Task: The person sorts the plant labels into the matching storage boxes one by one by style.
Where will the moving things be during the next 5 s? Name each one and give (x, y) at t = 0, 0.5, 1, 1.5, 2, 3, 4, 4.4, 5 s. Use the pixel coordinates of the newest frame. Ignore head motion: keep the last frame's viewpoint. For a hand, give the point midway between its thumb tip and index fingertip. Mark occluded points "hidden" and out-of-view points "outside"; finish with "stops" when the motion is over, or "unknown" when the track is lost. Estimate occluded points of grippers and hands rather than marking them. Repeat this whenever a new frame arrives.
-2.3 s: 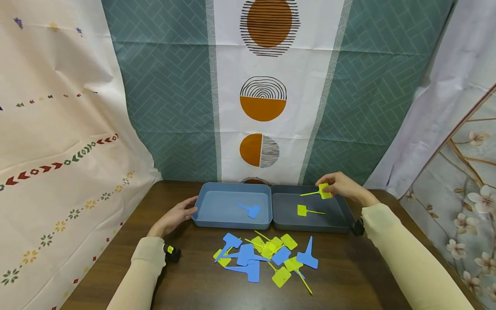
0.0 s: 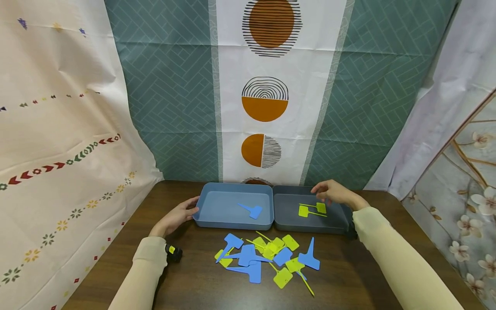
blue plant label: (308, 259) (308, 259) (308, 259) (308, 259) (308, 259) (308, 259) (314, 260) (313, 253) (305, 233)
right hand: (312, 194) (310, 197) (306, 201) (302, 208) (303, 228) (303, 262) (305, 259) (306, 251) (299, 230)

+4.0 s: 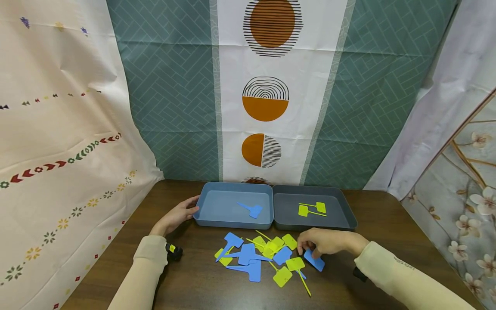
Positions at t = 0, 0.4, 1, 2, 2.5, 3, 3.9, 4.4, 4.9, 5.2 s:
blue plant label: (314, 259) (313, 253) (305, 233) (279, 207) (268, 203) (258, 202) (246, 200) (242, 201) (246, 210) (246, 210)
right hand: (305, 259) (306, 250) (299, 229) (274, 201) (264, 197) (256, 195) (243, 193) (240, 192) (246, 188) (249, 187)

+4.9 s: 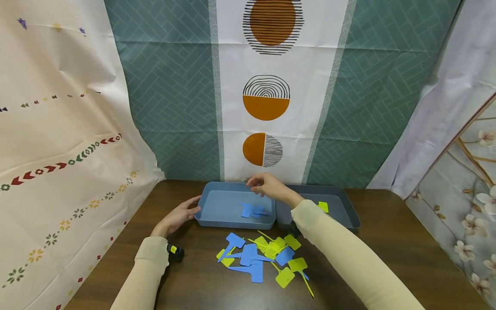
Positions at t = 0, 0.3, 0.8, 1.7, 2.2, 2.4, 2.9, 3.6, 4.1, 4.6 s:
right hand: (247, 188) (250, 187) (257, 195) (288, 221) (291, 237) (292, 243) (296, 258) (296, 268) stops

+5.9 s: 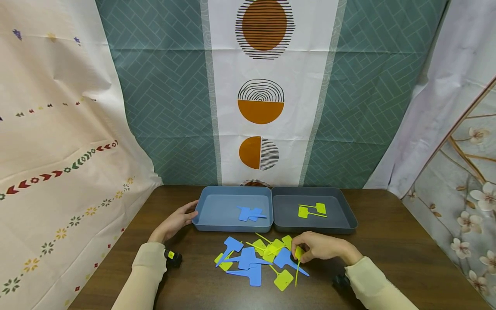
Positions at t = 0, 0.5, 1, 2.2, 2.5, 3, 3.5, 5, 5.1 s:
yellow-green plant label: (298, 253) (298, 245) (302, 232) (319, 211) (322, 206) (321, 190) (314, 190) (306, 209) (306, 209)
right hand: (296, 262) (293, 250) (297, 232) (315, 209) (318, 202) (316, 187) (308, 187) (303, 188) (303, 189)

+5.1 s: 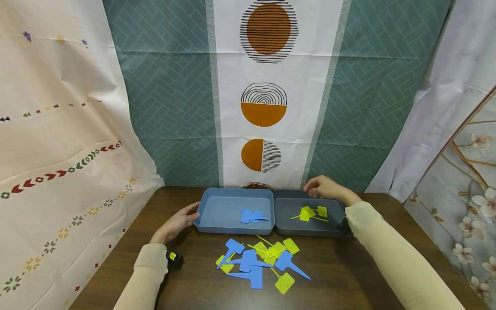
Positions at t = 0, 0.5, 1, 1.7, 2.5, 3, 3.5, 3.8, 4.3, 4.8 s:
yellow-green plant label: (291, 246) (291, 246) (291, 246) (291, 246) (291, 246) (293, 248) (291, 251) (292, 252) (293, 250) (293, 236)
right hand: (305, 192) (308, 196) (305, 204) (295, 225) (288, 251) (286, 255) (287, 256) (285, 258) (288, 255) (288, 242)

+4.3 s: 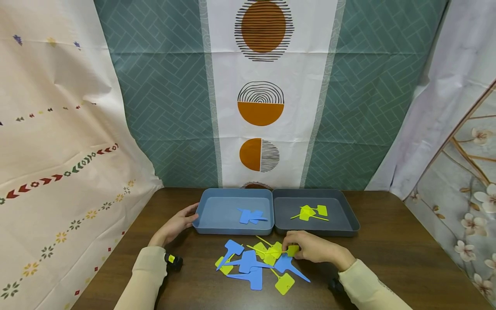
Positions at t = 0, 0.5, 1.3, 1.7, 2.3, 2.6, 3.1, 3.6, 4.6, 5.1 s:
yellow-green plant label: (292, 251) (292, 236) (302, 222) (305, 219) (319, 198) (320, 194) (310, 192) (305, 194) (301, 211) (301, 211)
right hand: (287, 255) (287, 242) (297, 222) (301, 217) (314, 196) (314, 191) (304, 190) (298, 190) (299, 193) (297, 197)

